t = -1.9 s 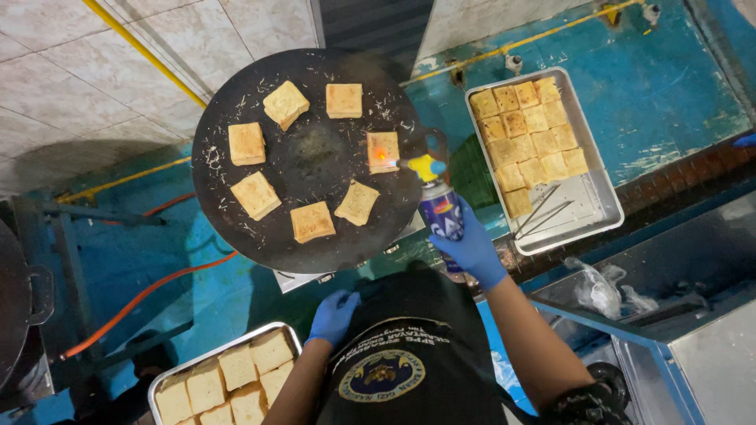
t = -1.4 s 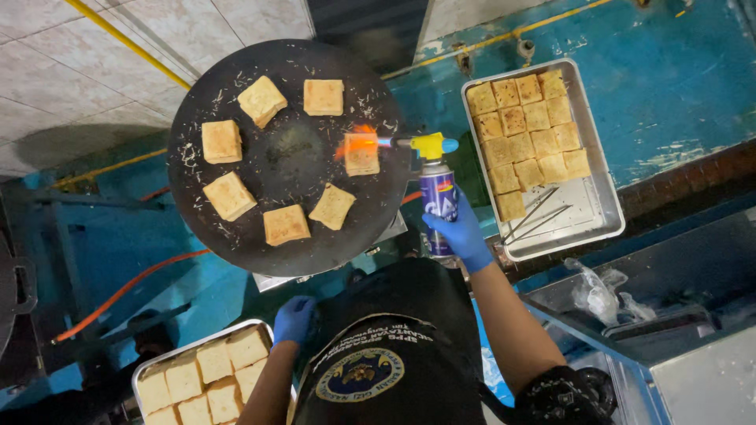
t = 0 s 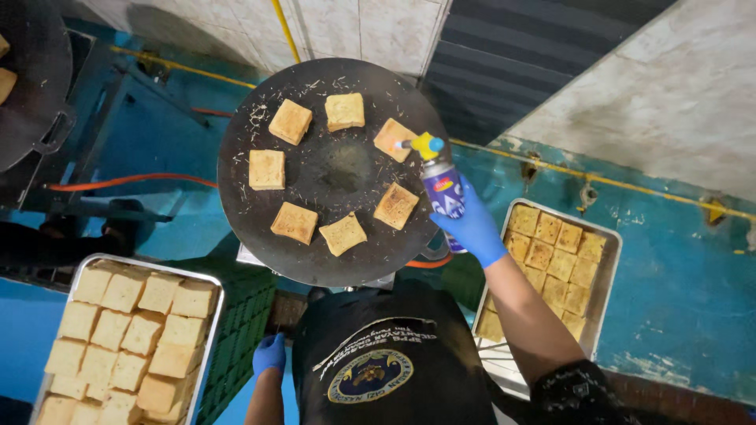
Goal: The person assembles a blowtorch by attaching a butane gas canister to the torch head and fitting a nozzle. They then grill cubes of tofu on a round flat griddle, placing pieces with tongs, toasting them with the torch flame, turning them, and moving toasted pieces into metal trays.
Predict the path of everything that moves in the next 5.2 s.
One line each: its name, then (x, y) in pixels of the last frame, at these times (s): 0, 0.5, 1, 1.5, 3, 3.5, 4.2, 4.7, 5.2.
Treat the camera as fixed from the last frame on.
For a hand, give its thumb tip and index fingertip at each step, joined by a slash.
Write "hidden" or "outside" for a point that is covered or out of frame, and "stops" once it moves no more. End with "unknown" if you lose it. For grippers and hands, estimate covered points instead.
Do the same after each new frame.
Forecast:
butane blowtorch with yellow head: (443, 191) (449, 176) (459, 201) (455, 155) (409, 148) (341, 173) (336, 176) (352, 160) (327, 218)
left hand: (286, 316)/(281, 323) (289, 308)/(284, 315) (294, 301)/(287, 305) (286, 305)/(282, 310) (257, 283)/(257, 283) (227, 275)/(230, 272) (227, 276)/(233, 274) (234, 280)/(239, 277) (240, 281)/(245, 278)
right hand: (432, 216)/(456, 173) (438, 203)/(462, 162) (448, 225)/(470, 189) (445, 177)/(458, 148) (391, 172)/(415, 135) (330, 196)/(350, 158) (324, 198)/(345, 161) (337, 184)/(359, 152) (318, 245)/(339, 201)

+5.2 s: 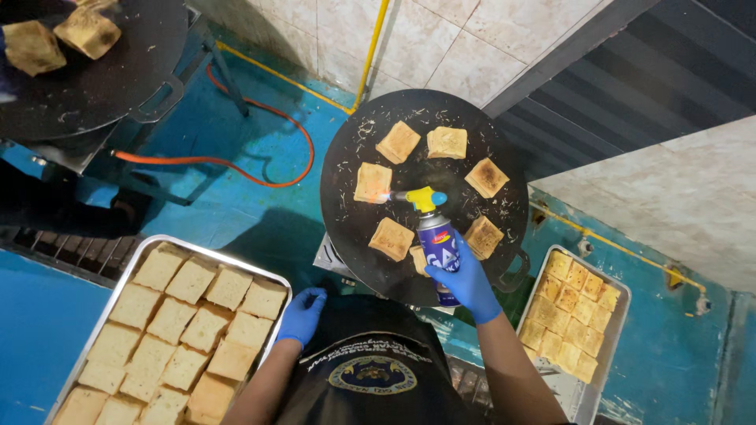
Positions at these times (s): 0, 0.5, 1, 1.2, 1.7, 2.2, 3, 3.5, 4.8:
butane blowtorch with yellow head: (437, 243) (428, 230) (425, 235) (430, 233) (424, 256) (418, 285) outside outside outside
left hand: (328, 290)/(327, 287) (331, 290)/(331, 286) (337, 290)/(336, 286) (338, 293)/(337, 289) (347, 294)/(347, 286) (420, 318)/(418, 280) outside outside (394, 418)/(386, 401)
right hand: (429, 268)/(447, 229) (415, 254)/(435, 214) (412, 261)/(433, 221) (414, 255)/(438, 218) (409, 281)/(437, 244) (395, 317)/(435, 287) outside outside (544, 404)/(565, 413)

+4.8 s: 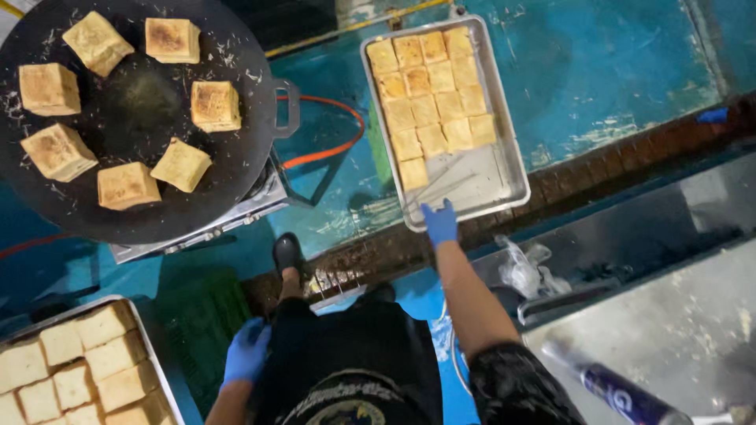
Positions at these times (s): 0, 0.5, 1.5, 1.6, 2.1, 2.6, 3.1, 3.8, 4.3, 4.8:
metal tongs: (433, 191) (450, 193) (237, 193) (244, 195) (239, 193) (259, 200) (245, 210) (304, 125) (290, 89) (307, 97)
square tofu piece: (181, 165) (181, 165) (180, 155) (181, 156) (169, 157) (161, 148) (154, 157) (127, 121) stops
square tofu piece: (215, 105) (215, 105) (215, 105) (215, 105) (215, 105) (215, 105) (215, 105) (220, 96) (196, 63) (218, 92)
left hand: (274, 316)/(267, 307) (226, 321)/(217, 312) (192, 167)/(185, 139) (191, 171)/(189, 144) (181, 135)/(191, 133) (177, 143)/(176, 145) (183, 161)/(180, 144) (204, 108)/(193, 93) (183, 71)/(185, 58) (225, 113)/(204, 91)
right hand: (418, 188)/(453, 178) (432, 201)/(441, 196) (258, 210)/(268, 228) (264, 211)/(271, 228) (250, 223)/(261, 228) (292, 238)/(286, 204) (276, 248)/(277, 211) (335, 133)/(347, 143) (326, 98)/(322, 75) (358, 88)/(336, 68)

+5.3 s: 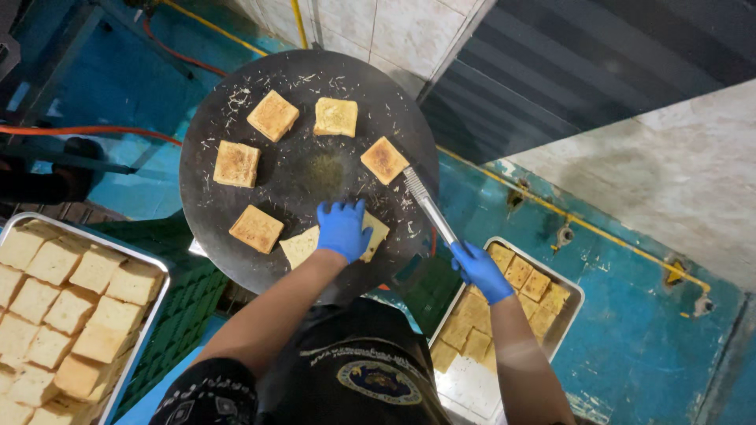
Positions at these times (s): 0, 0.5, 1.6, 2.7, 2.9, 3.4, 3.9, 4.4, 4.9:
metal tongs: (432, 210) (423, 193) (415, 137) (385, 97) (393, 118) (405, 112) (323, 138) (334, 124) (329, 138)
square tofu piece: (335, 117) (335, 117) (335, 117) (328, 84) (335, 112) (330, 101) stops
square tofu piece: (273, 116) (273, 116) (273, 116) (273, 116) (273, 116) (273, 116) (273, 116) (280, 97) (284, 101)
left hand: (372, 227)/(365, 194) (385, 157)/(374, 122) (388, 190)/(385, 170) (361, 298)/(368, 282) (362, 300)/(370, 282) (344, 300)/(352, 282) (326, 311)/(333, 291) (309, 311)/(317, 292) (304, 306)/(313, 287)
right hand: (454, 245)/(448, 249) (441, 220)/(441, 214) (445, 167)/(444, 169) (429, 114)/(424, 95) (448, 115)/(426, 99) (435, 147)/(438, 123) (347, 163)/(347, 177) (352, 151)/(357, 152) (349, 166)/(360, 174)

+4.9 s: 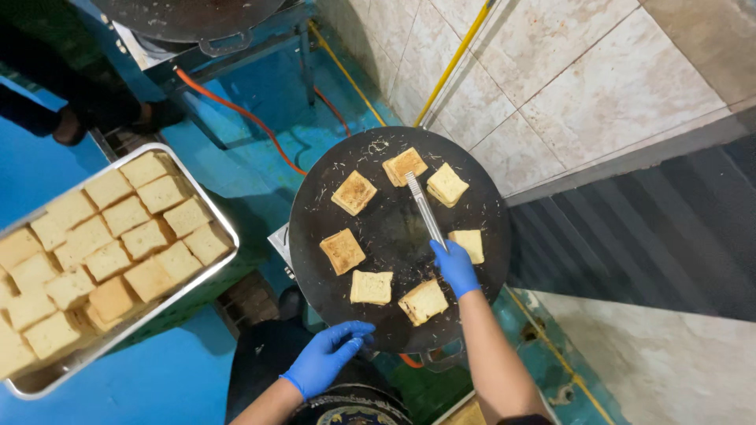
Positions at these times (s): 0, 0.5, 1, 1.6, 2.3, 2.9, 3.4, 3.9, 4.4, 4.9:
metal tongs: (425, 210) (428, 207) (416, 207) (401, 218) (405, 221) (368, 239) (379, 226) (349, 319) (324, 313) (330, 314)
square tofu piece: (404, 166) (402, 166) (398, 163) (386, 160) (389, 170) (382, 169) stops
square tofu piece: (353, 192) (353, 192) (353, 192) (353, 192) (353, 192) (346, 194) (349, 174) (331, 190) stops
square tofu piece: (343, 251) (343, 251) (343, 251) (343, 251) (343, 251) (343, 251) (343, 251) (343, 251) (332, 251) (321, 228)
left hand: (358, 340)/(370, 327) (390, 171)/(395, 159) (400, 148)/(406, 145) (368, 155)/(389, 152) (395, 163)/(400, 145) (352, 185)/(351, 178) (333, 188)/(348, 171) (316, 224)/(324, 207) (323, 252)/(325, 238) (319, 241)/(316, 218)
right hand: (431, 240)/(433, 250) (440, 235)/(436, 244) (421, 240)/(425, 236) (416, 268)/(427, 240) (398, 264)/(423, 248) (384, 271)/(386, 272) (393, 271)/(406, 247) (346, 371)/(357, 361) (313, 360)/(314, 359) (324, 362)/(326, 361)

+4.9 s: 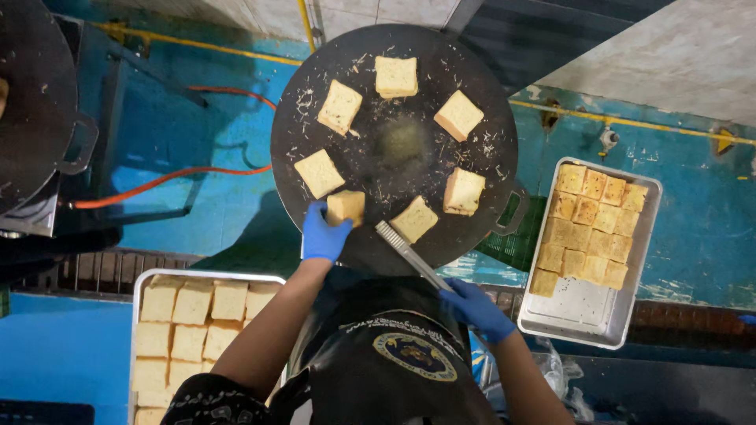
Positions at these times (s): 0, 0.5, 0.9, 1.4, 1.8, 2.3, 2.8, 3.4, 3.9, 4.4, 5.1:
butane blowtorch with yellow head: hidden hidden outside outside outside outside outside (497, 391) (526, 391) (519, 405) (520, 349)
metal tongs: (412, 256) (515, 240) (538, 309) (566, 329) stops
square tofu piece: (345, 208) (358, 224) (367, 230) stops
left hand: (352, 217)/(331, 203) (363, 245)/(329, 207) (355, 228)/(298, 220) (427, 287)/(426, 255) (423, 314)/(428, 306) (483, 391)/(491, 381) outside outside/(498, 394) outside/(538, 405) outside/(522, 390) (510, 408)/(489, 351)
right hand: (442, 291)/(440, 288) (510, 281)/(518, 270) (533, 316)/(536, 320) (508, 310)/(507, 315) (563, 406)/(561, 405) outside outside (517, 379)/(508, 390) (541, 391)/(538, 382) outside/(527, 409) (503, 374)/(532, 337)

